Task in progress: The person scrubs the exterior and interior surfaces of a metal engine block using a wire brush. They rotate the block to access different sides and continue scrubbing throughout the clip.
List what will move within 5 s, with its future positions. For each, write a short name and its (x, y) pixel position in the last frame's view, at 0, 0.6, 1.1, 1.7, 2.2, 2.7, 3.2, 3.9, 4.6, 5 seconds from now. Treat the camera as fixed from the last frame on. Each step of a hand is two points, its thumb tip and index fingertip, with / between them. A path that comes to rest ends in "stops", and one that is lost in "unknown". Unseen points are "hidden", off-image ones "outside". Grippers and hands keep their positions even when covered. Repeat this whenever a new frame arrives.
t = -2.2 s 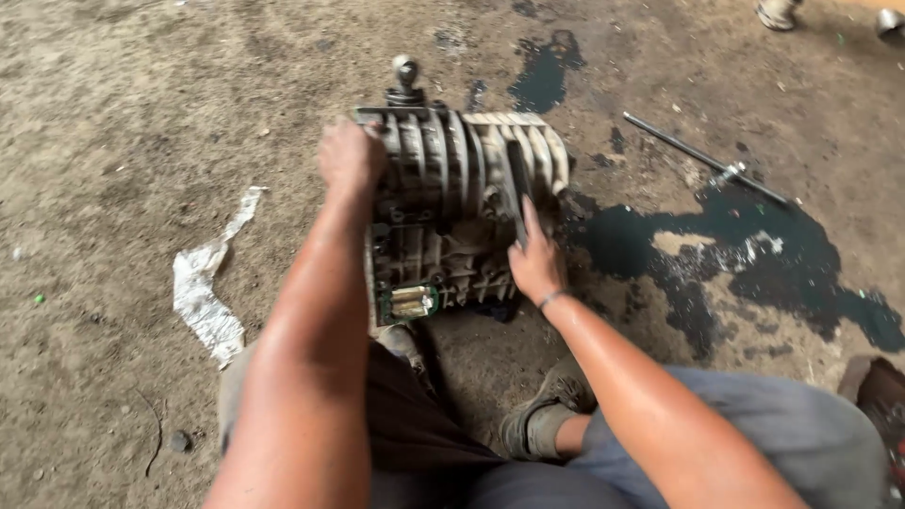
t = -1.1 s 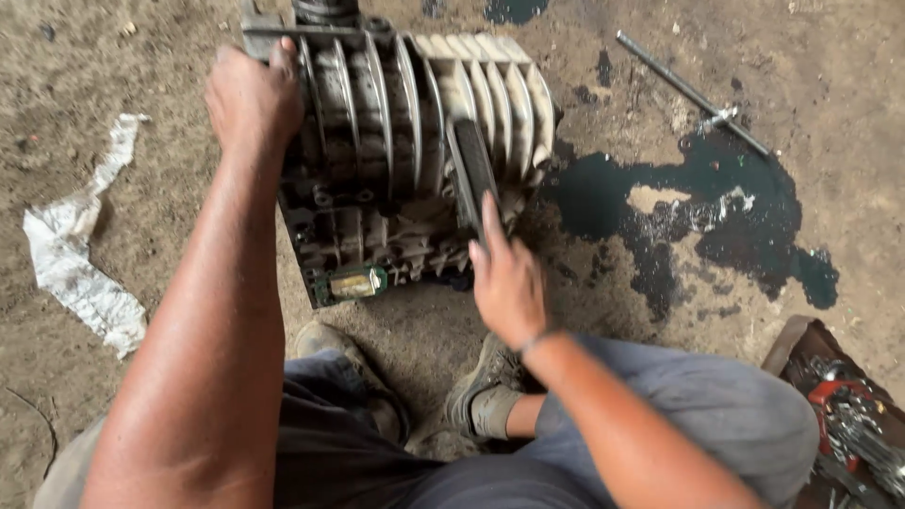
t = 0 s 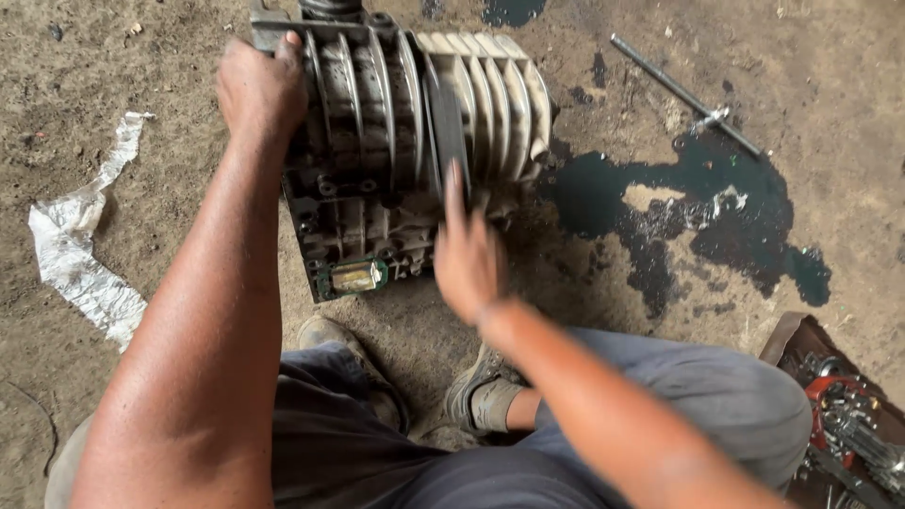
ribbed metal engine block: (403, 156) (400, 154) (391, 159) (390, 152) (380, 149) (396, 166) (407, 161) (398, 163) (408, 172) (420, 174)
black wire brush: (450, 148) (427, 123) (421, 164) (424, 198) (406, 110) (401, 46) (418, 211) (418, 187) (388, 47) (407, 110)
left hand: (292, 37)/(261, 60) (292, 40)/(268, 68) (295, 40)/(276, 65) (302, 37)/(269, 55) (286, 31)/(281, 52) (304, 53)/(267, 73) (299, 46)/(261, 67) (300, 50)/(268, 69) (306, 42)/(279, 67) (327, 40)/(297, 60)
right hand: (446, 227)/(460, 163) (423, 188)/(454, 163) (412, 218)/(428, 232) (414, 238)/(434, 231) (399, 176)/(418, 182) (399, 106)/(411, 127) (416, 256)/(423, 265) (410, 230)/(410, 246) (387, 99)/(398, 121) (401, 171)/(414, 188)

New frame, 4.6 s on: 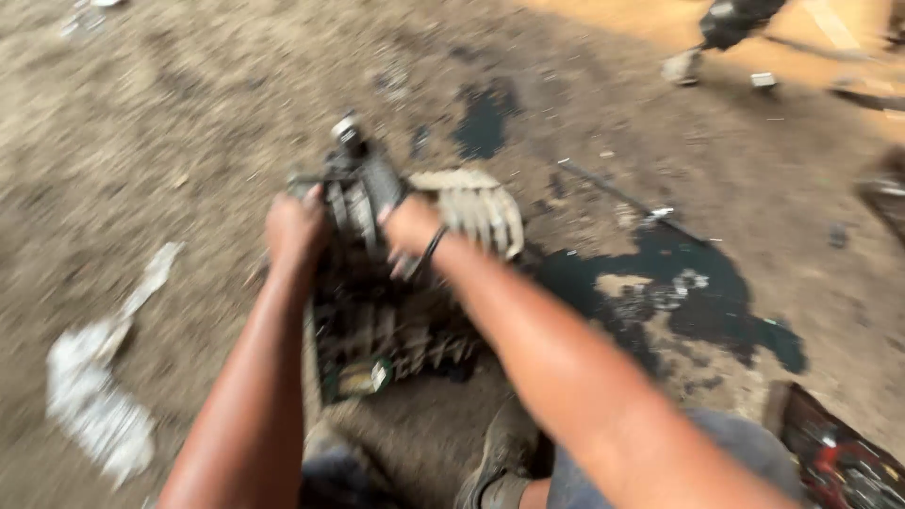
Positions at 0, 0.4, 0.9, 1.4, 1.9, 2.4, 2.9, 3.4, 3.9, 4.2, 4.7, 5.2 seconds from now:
ribbed metal engine block: (403, 276) (415, 276) (417, 274) (411, 277) (412, 286) (410, 287) (434, 294) stops
black wire brush: (382, 184) (399, 228) (390, 253) (390, 304) (385, 270) (373, 215) (399, 281) (403, 269) (402, 285) (424, 271) (391, 269) (409, 269)
left hand: (317, 186)/(293, 205) (333, 183)/(308, 199) (326, 188)/(302, 205) (319, 189)/(295, 206) (319, 189)/(297, 205) (315, 189)/(295, 205) (340, 120)/(239, 62) (461, 96)/(448, 95) (553, 325)/(565, 255) (439, 239)/(436, 185) (520, 317)/(521, 291) (372, 214)/(377, 206)
right hand: (383, 221)/(391, 237) (397, 276)/(409, 289) (387, 290)/(401, 294) (383, 314)/(398, 312) (379, 304)/(390, 302) (376, 259)/(383, 269) (404, 318)/(409, 325) (407, 309)/(411, 322) (407, 328)/(414, 341) (427, 317)/(431, 331) (394, 319)/(401, 338) (416, 315)/(421, 325)

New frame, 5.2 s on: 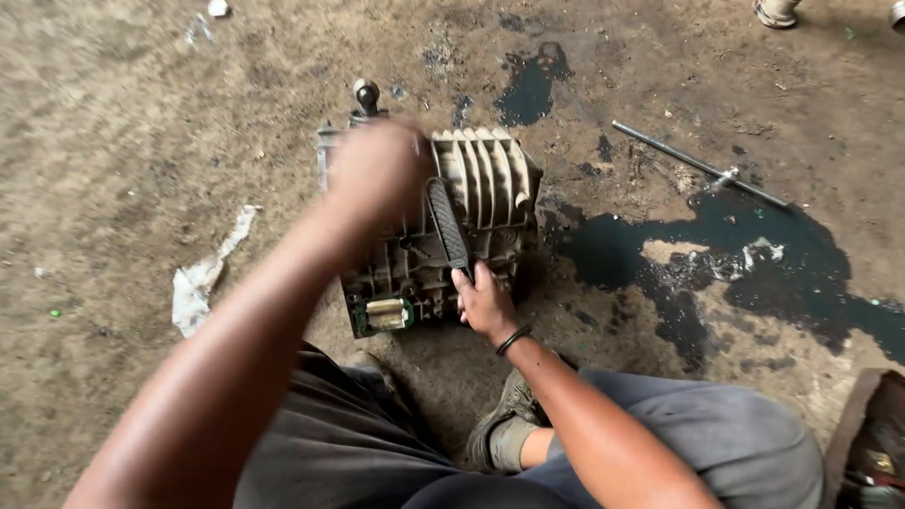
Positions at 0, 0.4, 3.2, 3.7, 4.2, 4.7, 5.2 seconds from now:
black wire brush: (450, 230) (419, 230) (431, 280) (484, 263) (406, 279) (462, 281) (411, 276)
left hand: (405, 168)/(411, 162) (341, 158)/(336, 181) (244, 126)/(246, 142) unknown
right hand: (454, 273)/(460, 284) (428, 272)/(428, 277) (452, 301)/(459, 292) (498, 283)/(504, 270) (450, 291)/(459, 280) (484, 285)/(513, 275) (434, 246)/(448, 238)

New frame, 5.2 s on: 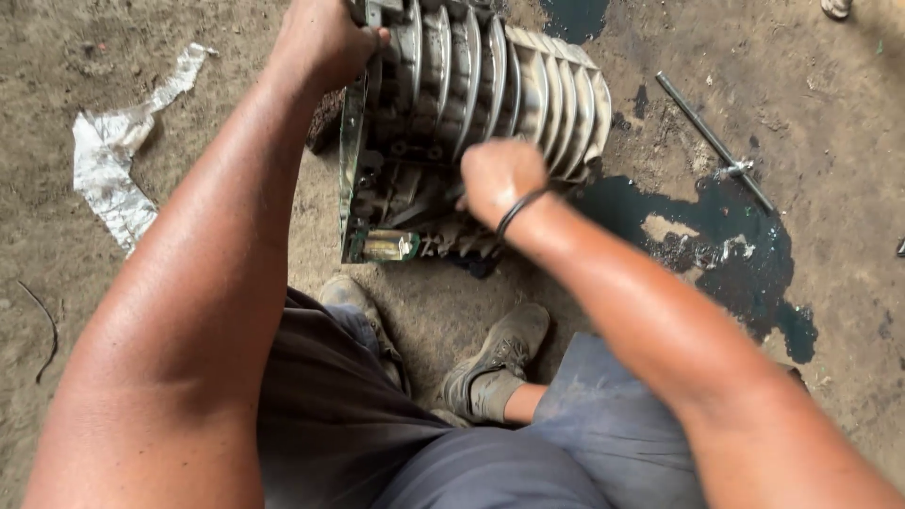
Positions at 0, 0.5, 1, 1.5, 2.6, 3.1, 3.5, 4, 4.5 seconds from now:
ribbed metal engine block: (467, 134) (467, 137) (485, 132) (469, 133) (466, 129) (464, 127) (470, 128) (480, 135) (491, 158)
black wire brush: (427, 206) (449, 155) (424, 200) (438, 155) (403, 209) (427, 166) (431, 159) (434, 196) (455, 169)
left hand: (388, 22)/(366, 2) (393, 31)/(372, 14) (404, 45)/(370, 40) (388, 42)/(364, 40) (397, 27)/(372, 3) (393, 30)/(372, 24) (391, 31)/(368, 30) (395, 35)/(369, 32) (402, 55)/(385, 52)
right hand: (464, 177)/(482, 172) (465, 162)/(502, 144) (468, 176)/(475, 177) (462, 160)/(481, 152) (447, 196)/(440, 177) (427, 137)/(444, 134) (428, 144)/(441, 157) (426, 177)/(437, 168) (453, 162)/(458, 145)

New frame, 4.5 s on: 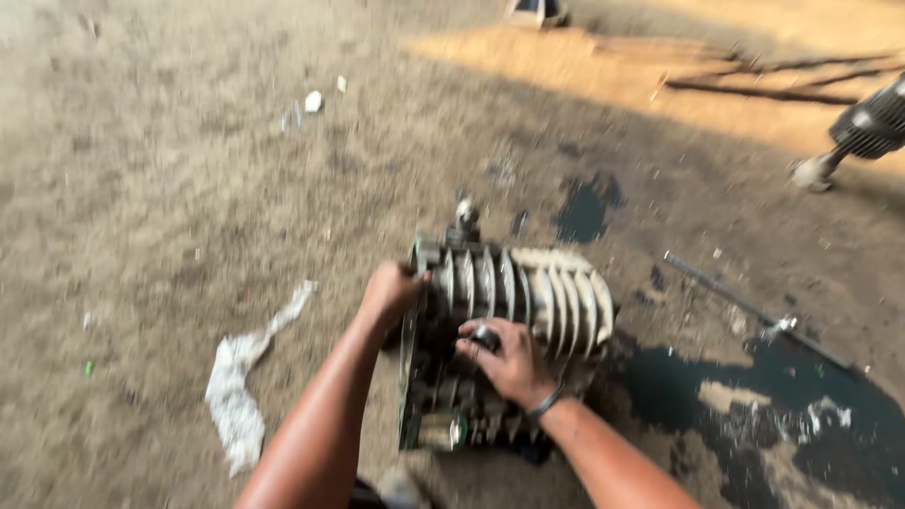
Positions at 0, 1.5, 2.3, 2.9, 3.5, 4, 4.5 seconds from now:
ribbed metal engine block: (502, 342) (491, 332) (481, 329) (472, 332) stops
black wire brush: (470, 353) (473, 347) (477, 351) (481, 255) (459, 314) (471, 284) (483, 246)
left hand: (428, 280)/(418, 279) (423, 272)/(408, 278) (422, 263)/(410, 274) (420, 269)/(416, 285) (413, 258)/(420, 285) stops
right hand: (467, 348)/(470, 336) (474, 322)/(478, 316) (463, 260)/(474, 280) (504, 191)/(487, 220) (477, 213)/(465, 248) (478, 193)/(466, 218) (485, 180)/(474, 208)

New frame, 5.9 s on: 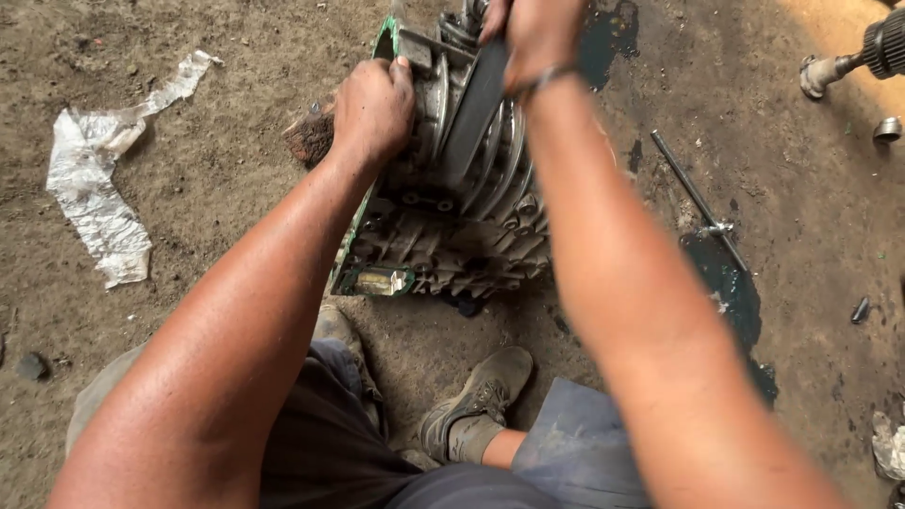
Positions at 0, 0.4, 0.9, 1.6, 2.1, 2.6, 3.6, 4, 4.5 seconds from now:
ribbed metal engine block: (455, 177) (458, 174) (460, 173) (461, 175) (475, 175) (472, 170) (439, 171) (462, 183) (484, 195)
black wire brush: (477, 106) (453, 111) (435, 164) (481, 119) (489, 211) (542, 305) (460, 345) (455, 246) (423, 197)
left hand: (399, 57)/(404, 97) (405, 57)/(408, 94) (406, 53)/(404, 93) (416, 55)/(405, 94) (436, 78)/(411, 94) (427, 132)/(409, 127) (351, 62)/(341, 65) (375, 69)/(364, 70) (390, 77)/(390, 87)
right hand: outside/(492, 22) outside/(472, 1) (484, 39)/(468, 77) outside/(552, 18) (570, 120)/(540, 146) (556, 262)/(560, 268) (474, 365)/(477, 357) (464, 329)/(466, 312) (427, 245)/(427, 259)

